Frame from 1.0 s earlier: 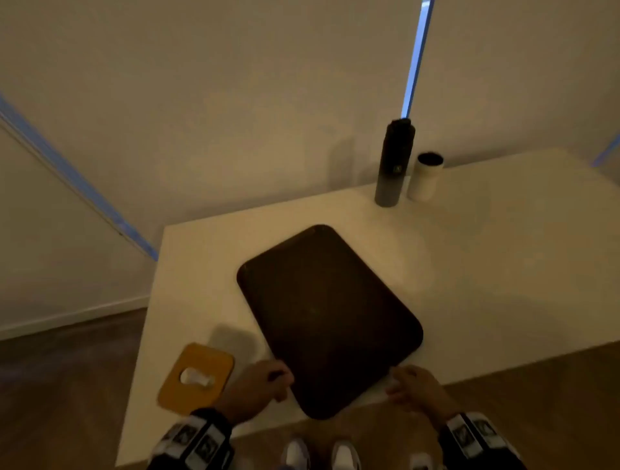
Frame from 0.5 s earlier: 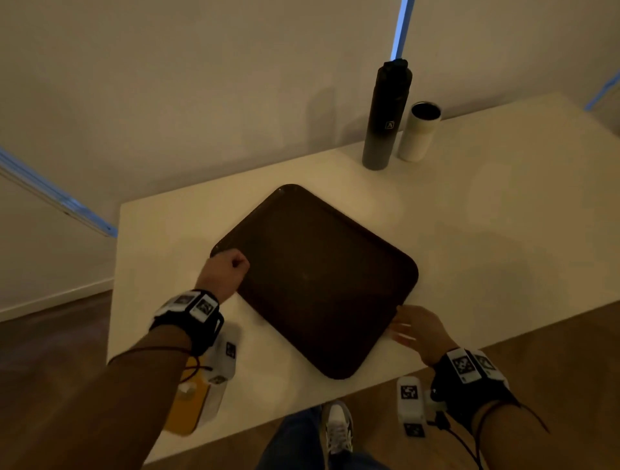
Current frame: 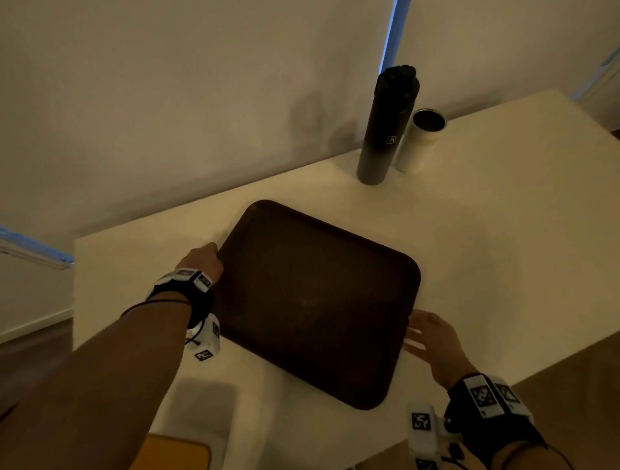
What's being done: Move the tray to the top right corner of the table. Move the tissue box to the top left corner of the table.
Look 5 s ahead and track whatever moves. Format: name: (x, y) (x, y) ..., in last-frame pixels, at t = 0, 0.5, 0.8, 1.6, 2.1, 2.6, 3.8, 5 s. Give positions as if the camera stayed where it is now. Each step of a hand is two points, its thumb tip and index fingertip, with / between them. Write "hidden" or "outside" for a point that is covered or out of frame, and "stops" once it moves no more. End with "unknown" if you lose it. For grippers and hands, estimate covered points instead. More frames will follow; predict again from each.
dark brown tray: (313, 298) (281, 259) (277, 245) (274, 232) (277, 232) stops
tissue box with orange lid: (171, 459) (171, 459) (171, 459) (171, 459) (171, 459) (171, 459) (120, 352) (97, 243)
left hand: (215, 261)/(214, 260) (184, 286)/(187, 289) (185, 283)/(189, 285) (187, 267)/(191, 268) (188, 266)/(189, 269) (135, 349)/(139, 356) (64, 361)/(82, 364) (46, 245)/(59, 251)
right hand: (414, 319)/(406, 312) (362, 229)/(368, 221) (351, 206)/(354, 201) (342, 189)/(348, 185) (345, 190)/(358, 177) (277, 310)/(270, 303) (135, 343)/(140, 332) (107, 234)/(119, 224)

